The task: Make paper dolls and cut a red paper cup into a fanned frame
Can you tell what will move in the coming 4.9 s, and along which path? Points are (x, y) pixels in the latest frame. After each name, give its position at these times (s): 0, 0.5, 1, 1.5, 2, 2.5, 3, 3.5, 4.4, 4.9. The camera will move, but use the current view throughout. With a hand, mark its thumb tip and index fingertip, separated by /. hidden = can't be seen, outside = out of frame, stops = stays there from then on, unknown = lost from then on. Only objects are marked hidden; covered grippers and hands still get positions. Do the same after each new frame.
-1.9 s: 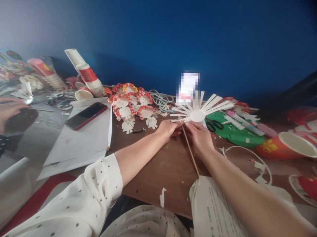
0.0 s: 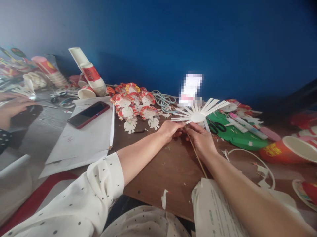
right hand: (186, 128)/(184, 126) (185, 128)/(184, 122) (185, 127)/(184, 123) (186, 127)/(185, 122) (185, 127)/(184, 125) (185, 127)/(185, 122) (186, 127)/(186, 122) (187, 126)/(187, 121) (194, 121)/(191, 123) (195, 122)/(191, 123)

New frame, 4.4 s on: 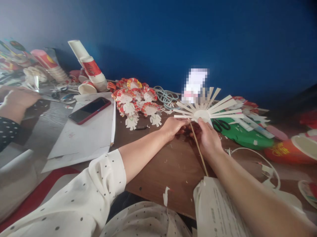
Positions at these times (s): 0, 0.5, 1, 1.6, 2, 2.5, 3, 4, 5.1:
paper cup cut into a white fan: (202, 114) (201, 114) (200, 115) (198, 115) (200, 113) (202, 109) (195, 112) (195, 113) (200, 113)
thin wooden stick: (199, 149) (198, 149) (198, 150) (198, 149) (200, 149) (204, 144) (218, 150) (197, 148) (198, 148)
left hand: (193, 120)/(191, 121) (191, 120)/(189, 120) (193, 121)/(190, 121) (192, 119)/(187, 121) (195, 118)/(191, 121) (183, 116)/(182, 117) (183, 119)/(181, 118) (182, 120)/(182, 121) (183, 119)/(184, 120)
right hand: (198, 118)/(195, 120) (198, 119)/(194, 120) (196, 120)/(191, 122) (189, 124)/(188, 123) (191, 124)/(192, 121) (194, 121)/(194, 116) (197, 128)/(197, 125) (186, 126)/(184, 122) (187, 127)/(185, 119)

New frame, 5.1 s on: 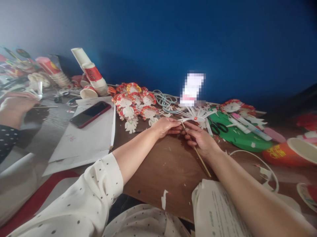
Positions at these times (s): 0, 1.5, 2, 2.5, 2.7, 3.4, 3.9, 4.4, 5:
paper cup cut into a white fan: (197, 117) (198, 121) (199, 121) (202, 121) stops
thin wooden stick: (196, 151) (195, 151) (200, 159) (206, 164) (208, 165) (206, 159) (204, 161) stops
left hand: (181, 123)/(182, 123) (182, 123)/(182, 124) (183, 124)/(183, 125) (187, 122)/(185, 126) (188, 122)/(185, 126) (189, 121)/(189, 123) stops

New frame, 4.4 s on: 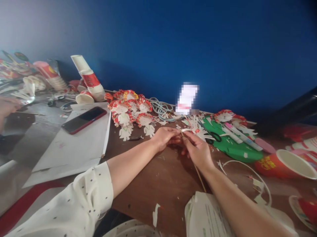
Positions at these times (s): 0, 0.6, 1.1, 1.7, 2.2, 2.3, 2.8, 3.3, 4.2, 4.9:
thin wooden stick: (196, 169) (196, 171) (196, 172) (196, 174) (198, 173) (199, 173) (198, 172) (197, 177) (192, 166) (191, 168)

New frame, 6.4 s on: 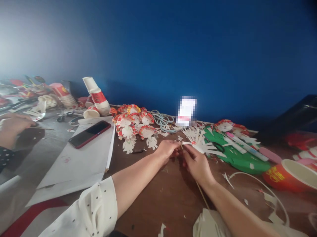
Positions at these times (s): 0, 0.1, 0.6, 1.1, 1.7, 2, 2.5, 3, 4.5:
thin wooden stick: (198, 186) (197, 184) (195, 179) (197, 178) (202, 185) (199, 184) (197, 176) (197, 176) (201, 182)
right hand: (183, 150)/(179, 146) (183, 149)/(179, 147) (182, 149)/(178, 145) (183, 149)/(181, 144) (183, 150)/(180, 146) (182, 150)/(179, 146) (185, 146)/(182, 143) (185, 145)/(182, 143) (183, 148)/(181, 152)

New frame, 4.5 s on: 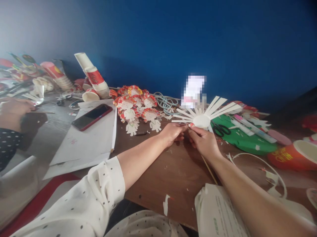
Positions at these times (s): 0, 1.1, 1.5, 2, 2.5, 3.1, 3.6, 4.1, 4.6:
paper cup cut into a white fan: (202, 119) (198, 117) (199, 116) (194, 116) (196, 117) (197, 117) (194, 117) (197, 115) (199, 117)
left hand: (191, 125)/(189, 129) (191, 124)/(189, 127) (192, 124)/(189, 128) (192, 125)/(190, 126) (191, 124)/(188, 125) (191, 122)/(188, 127) (190, 125)/(188, 124) (189, 119)/(186, 123) (185, 125)/(183, 126)
right hand: (189, 129)/(186, 134) (186, 130)/(185, 131) (189, 129)/(187, 129) (189, 131)/(187, 133) (188, 130)/(185, 129) (187, 129)/(185, 126) (188, 129)/(185, 130) (192, 128)/(191, 126) (195, 126)/(194, 126)

